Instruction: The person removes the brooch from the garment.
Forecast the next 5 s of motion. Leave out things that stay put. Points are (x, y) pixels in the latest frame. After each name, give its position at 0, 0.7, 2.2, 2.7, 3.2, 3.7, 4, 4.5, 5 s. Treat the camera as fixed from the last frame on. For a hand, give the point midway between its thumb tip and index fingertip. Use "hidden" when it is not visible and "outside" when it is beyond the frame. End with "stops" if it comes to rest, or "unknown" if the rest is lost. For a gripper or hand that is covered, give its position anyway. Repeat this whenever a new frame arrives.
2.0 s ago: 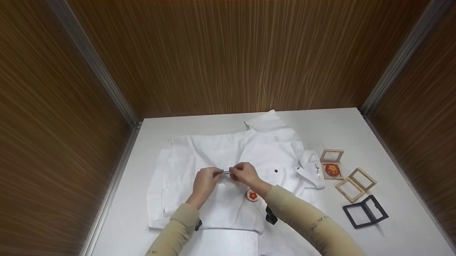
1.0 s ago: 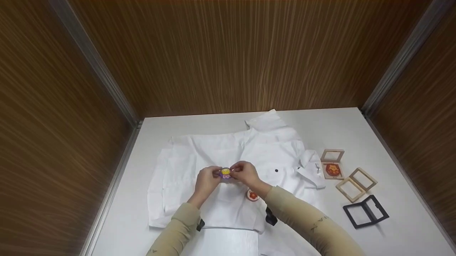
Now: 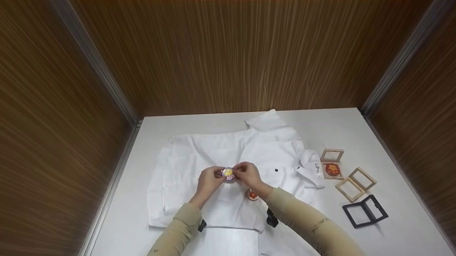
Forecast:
purple and yellow round brooch: (228, 174) (234, 176) (252, 178) (258, 178) (263, 179) (268, 178) (272, 179) (277, 179) (283, 179)
left hand: (230, 172) (235, 174) (247, 174) (251, 175) (255, 175) (256, 176) (258, 177) (262, 178) (266, 179)
right hand: (237, 169) (242, 171) (260, 173) (266, 173) (271, 175) (276, 175) (280, 175) (285, 176) (291, 176)

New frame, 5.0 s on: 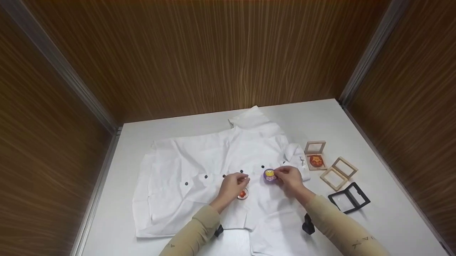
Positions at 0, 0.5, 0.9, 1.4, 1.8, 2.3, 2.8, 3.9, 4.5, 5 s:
purple and yellow round brooch: (270, 175) (275, 175) (279, 177) (283, 178) (288, 177) (293, 178) (300, 178) (320, 180) (328, 180) (332, 182)
left hand: (253, 176) (255, 178) (258, 178) (263, 180) (265, 181) (269, 182) (271, 182) (278, 184) stops
right hand: (277, 171) (284, 171) (287, 173) (292, 174) (296, 174) (302, 174) (309, 176) (328, 179) (336, 180) (339, 180)

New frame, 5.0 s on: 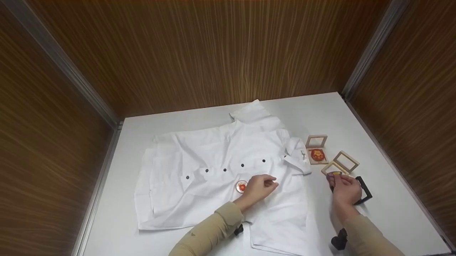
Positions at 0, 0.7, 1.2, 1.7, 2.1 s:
left hand: (281, 181) (277, 179) (275, 178) (273, 177) (269, 176)
right hand: (340, 174) (338, 172) (342, 175) (339, 172) (328, 169)

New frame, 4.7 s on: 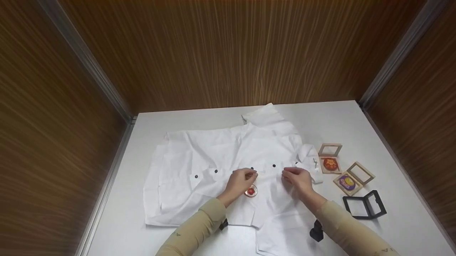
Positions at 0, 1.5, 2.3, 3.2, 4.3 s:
left hand: (261, 172) (248, 179) (246, 183) (247, 187) (251, 188)
right hand: (287, 169) (265, 178) (262, 182) (259, 186) (258, 188)

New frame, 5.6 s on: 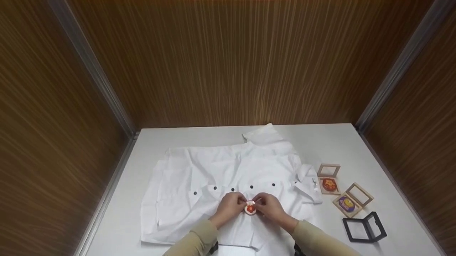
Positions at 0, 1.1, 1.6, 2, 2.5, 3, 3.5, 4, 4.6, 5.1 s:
white round brooch with red flower: (250, 208) (253, 205) (253, 205) (253, 204) (253, 204) (254, 203) (254, 200) (254, 197) stops
right hand: (257, 203) (260, 200) (261, 201) (263, 202) (262, 204) (262, 202) (263, 200) stops

